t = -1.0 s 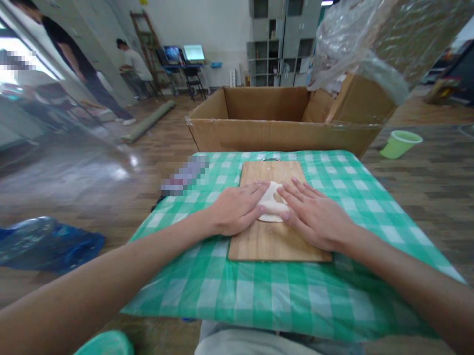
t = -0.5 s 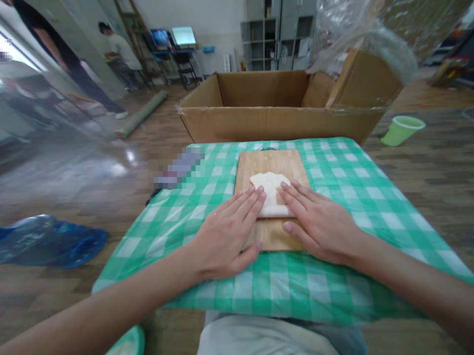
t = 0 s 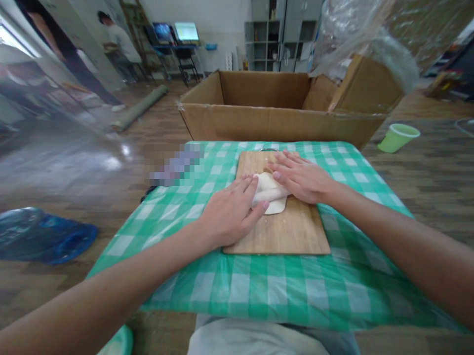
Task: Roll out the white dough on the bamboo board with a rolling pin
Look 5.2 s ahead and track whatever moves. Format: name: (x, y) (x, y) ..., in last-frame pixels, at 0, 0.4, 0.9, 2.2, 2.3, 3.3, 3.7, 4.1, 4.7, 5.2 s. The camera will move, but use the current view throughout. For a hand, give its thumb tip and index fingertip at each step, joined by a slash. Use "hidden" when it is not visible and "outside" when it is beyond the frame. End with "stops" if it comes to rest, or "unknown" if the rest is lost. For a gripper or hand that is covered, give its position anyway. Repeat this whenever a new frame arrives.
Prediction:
wooden rolling pin: (270, 195) (274, 205) (274, 208) (266, 195) (267, 197) (256, 206) (259, 203) (266, 197) (258, 179) (261, 197)
left hand: (267, 204)/(259, 180) (273, 234)/(267, 191) (266, 224)/(270, 191) (264, 183)/(271, 170) (263, 185)/(272, 173) (245, 195)/(251, 175) (249, 207)/(245, 184) (258, 200)/(256, 185) (245, 163)/(246, 162) (236, 193)/(239, 172)
right hand: (275, 179)/(268, 168) (283, 197)/(281, 175) (286, 219)/(283, 187) (257, 234)/(271, 183) (256, 245)/(270, 188) (249, 285)/(252, 220) (266, 206)/(268, 179) (264, 173)/(260, 170) (257, 165)/(255, 164) (235, 210)/(251, 176)

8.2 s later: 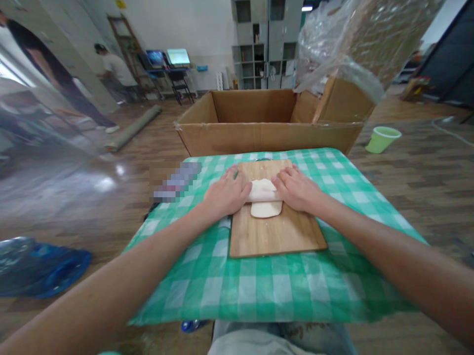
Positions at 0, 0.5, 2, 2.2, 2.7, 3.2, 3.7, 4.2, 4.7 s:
wooden rolling pin: (264, 195) (263, 184) (257, 221) (257, 217) (261, 191) (263, 181) (256, 189) (251, 200) (255, 184)
left hand: (248, 184)/(245, 177) (250, 166)/(249, 164) (252, 243)/(248, 209) (253, 239)/(247, 205) (255, 185)/(251, 174) (254, 173)/(253, 171) (254, 184)/(249, 176) (248, 212)/(244, 185) (249, 177)/(248, 169)
right hand: (274, 183)/(274, 182) (270, 163)/(270, 161) (263, 264)/(270, 213) (264, 253)/(271, 208) (261, 178)/(266, 169) unknown

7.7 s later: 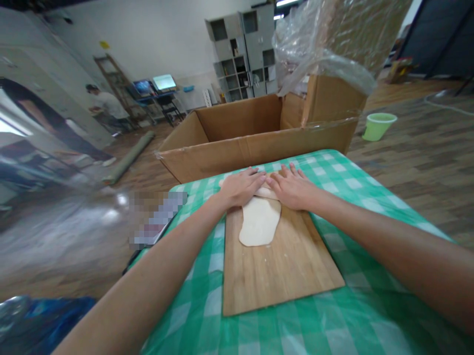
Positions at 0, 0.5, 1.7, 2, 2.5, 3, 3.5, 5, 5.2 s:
wooden rolling pin: (264, 191) (259, 198) (261, 213) (270, 205) (278, 200) (278, 196) (272, 189) (286, 168) (291, 165)
white dough: (260, 220) (260, 220) (260, 220) (260, 220) (260, 220) (260, 220) (264, 220) (254, 182) (278, 229)
left hand: (263, 180)/(266, 175) (258, 191)/(258, 178) (261, 199)/(264, 187) (274, 190)/(278, 185) (283, 186)/(287, 181) (288, 185)/(289, 180) (279, 228)/(274, 205) (246, 199)/(250, 198) (245, 240)/(264, 231)
right hand: (270, 187)/(267, 181) (259, 202)/(260, 191) (256, 229)/(268, 201) (274, 214)/(275, 198) (287, 202)/(284, 189) (292, 195)/(287, 192) (292, 200)/(292, 200) (301, 184)/(302, 190) (305, 181)/(305, 188)

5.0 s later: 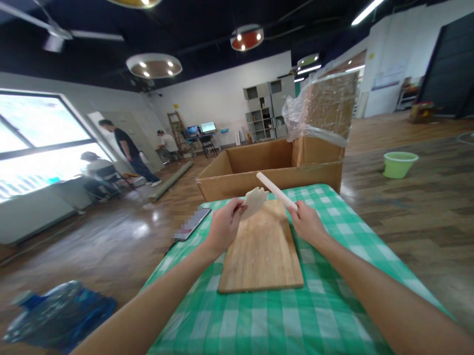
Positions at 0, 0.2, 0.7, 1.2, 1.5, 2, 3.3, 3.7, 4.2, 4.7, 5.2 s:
wooden rolling pin: (280, 195) (283, 193) (282, 186) (286, 185) (292, 189) (255, 190) (254, 187) (249, 187) (232, 183) (228, 189) (236, 186)
white dough: (253, 202) (267, 237) (270, 236) (269, 241) (260, 243) stops
left hand: (246, 211)/(249, 211) (242, 238)/(255, 234) (276, 241)/(273, 223) (273, 254)/(280, 232) (255, 224)/(263, 219) (251, 220)/(257, 220) (250, 222)/(255, 220) (244, 221)/(252, 216) (241, 219)/(247, 215) stops
right hand: (290, 208)/(292, 213) (293, 206)/(294, 211) (291, 203)/(294, 211) (278, 212)/(289, 215) (273, 210)/(288, 220) (239, 205)/(256, 217) (242, 203)/(255, 211) (238, 199)/(251, 208) (220, 186)/(235, 195) (217, 190)/(230, 198) (221, 186)/(232, 194)

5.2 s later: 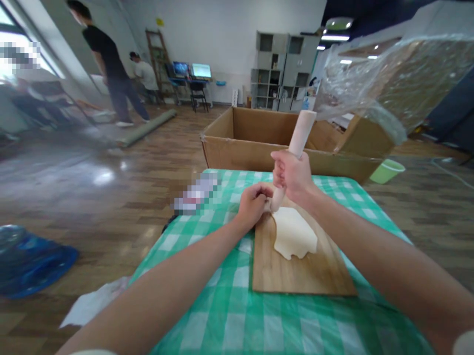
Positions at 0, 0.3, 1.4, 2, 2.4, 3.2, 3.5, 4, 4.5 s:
wooden rolling pin: (292, 161) (281, 171) (271, 167) (290, 163) (302, 157) (297, 159) (314, 161) (315, 164) (315, 169)
left hand: (265, 199)/(271, 198) (266, 196)/(270, 198) (259, 190)/(262, 193) (261, 191)/(265, 190) (280, 230)/(279, 229) (291, 276)/(303, 255) (296, 287)/(303, 256) (302, 294)/(303, 255) (300, 293)/(303, 254)
right hand: (268, 155)/(284, 171) (261, 168)/(275, 183) (253, 165)/(269, 177) (273, 158)/(287, 170) (277, 154)/(292, 169) (277, 161)/(294, 173) (294, 160)/(311, 173) (297, 164)/(315, 178) (290, 169)/(310, 185)

